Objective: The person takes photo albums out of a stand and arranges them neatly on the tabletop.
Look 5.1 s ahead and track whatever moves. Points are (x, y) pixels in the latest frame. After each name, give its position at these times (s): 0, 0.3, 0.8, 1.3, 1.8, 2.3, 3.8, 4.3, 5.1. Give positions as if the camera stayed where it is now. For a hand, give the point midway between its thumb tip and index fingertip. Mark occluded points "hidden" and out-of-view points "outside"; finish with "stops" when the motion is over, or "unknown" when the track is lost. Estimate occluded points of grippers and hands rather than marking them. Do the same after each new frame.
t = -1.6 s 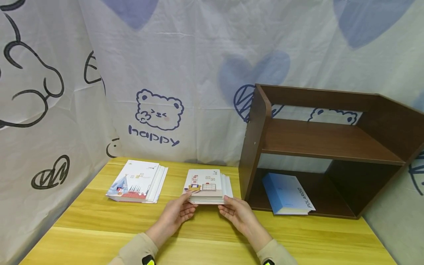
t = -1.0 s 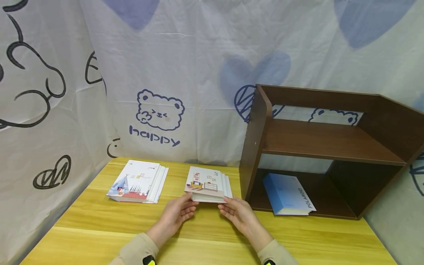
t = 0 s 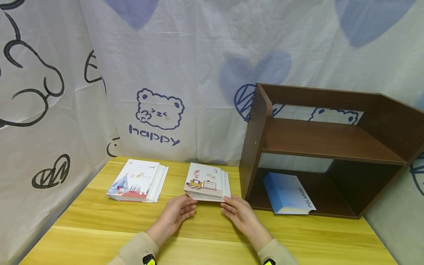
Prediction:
left hand: (193, 195) (192, 196) (192, 197) (190, 197) (190, 196) (190, 197) (183, 185) (187, 184) (202, 186)
right hand: (224, 193) (224, 193) (225, 194) (225, 194) (225, 196) (226, 196) (224, 191) (224, 189) (233, 189)

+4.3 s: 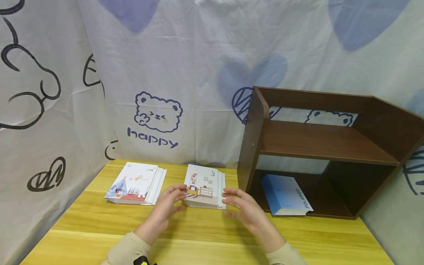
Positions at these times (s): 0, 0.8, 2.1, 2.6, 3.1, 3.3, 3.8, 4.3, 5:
left hand: (185, 186) (200, 188) (228, 188) (237, 188) (246, 189) (250, 190) (256, 192) (261, 193) (266, 202)
right hand: (222, 191) (231, 190) (273, 187) (289, 184) (300, 182) (304, 183) (308, 190) (309, 194) (306, 205)

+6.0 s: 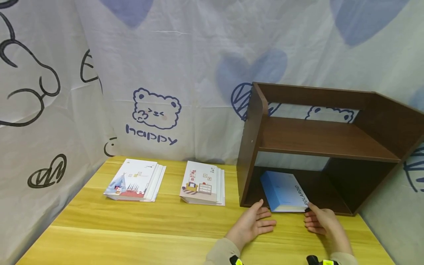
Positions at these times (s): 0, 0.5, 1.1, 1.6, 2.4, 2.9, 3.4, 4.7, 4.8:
blue Polaroid photo album: (285, 191) (284, 191) (287, 195) (286, 199) (284, 201) (285, 202) (287, 201) (296, 196) (296, 196)
left hand: (261, 201) (261, 200) (262, 201) (267, 204) (266, 207) (266, 207) (267, 207) (271, 207) (272, 207)
right hand: (300, 206) (297, 206) (299, 209) (300, 213) (298, 216) (299, 218) (299, 218) (304, 216) (304, 215)

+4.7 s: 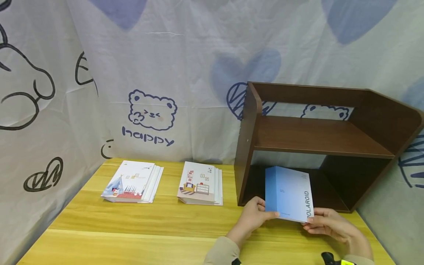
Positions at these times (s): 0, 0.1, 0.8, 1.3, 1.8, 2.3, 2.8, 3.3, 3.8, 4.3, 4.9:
blue Polaroid photo album: (289, 194) (289, 194) (289, 191) (289, 192) (287, 193) (284, 193) (277, 193) (267, 192) (257, 193) (250, 193) (239, 192)
left hand: (269, 206) (269, 205) (268, 203) (266, 204) (263, 206) (258, 207) (252, 208) (242, 207) (232, 208) (225, 208) (214, 208)
right hand: (301, 214) (301, 213) (300, 212) (298, 211) (294, 212) (290, 213) (284, 212) (274, 211) (265, 212) (258, 211) (247, 211)

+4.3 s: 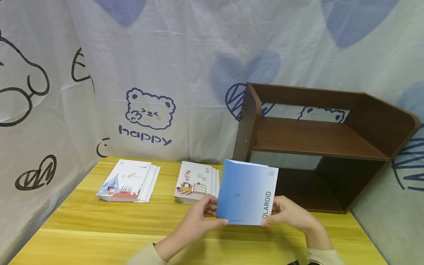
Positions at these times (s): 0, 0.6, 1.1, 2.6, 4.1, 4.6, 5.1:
blue Polaroid photo album: (247, 193) (236, 193) (226, 191) (198, 191) (176, 194) (169, 197) (164, 204)
left hand: (222, 208) (211, 208) (203, 206) (176, 206) (152, 208) (146, 211) (141, 220)
right hand: (255, 211) (245, 211) (235, 210) (214, 213) (191, 216) (185, 219) (181, 224)

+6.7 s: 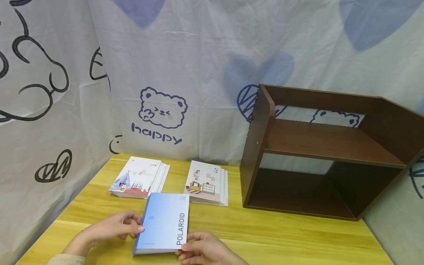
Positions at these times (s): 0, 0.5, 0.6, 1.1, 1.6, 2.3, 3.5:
blue Polaroid photo album: (163, 222) (161, 224) (160, 224) (158, 224) (156, 224) (153, 225) (151, 227)
left hand: (145, 221) (143, 222) (142, 222) (140, 222) (139, 220) (135, 221) (134, 216)
right hand: (181, 239) (179, 240) (179, 240) (178, 240) (177, 238) (177, 236) (180, 230)

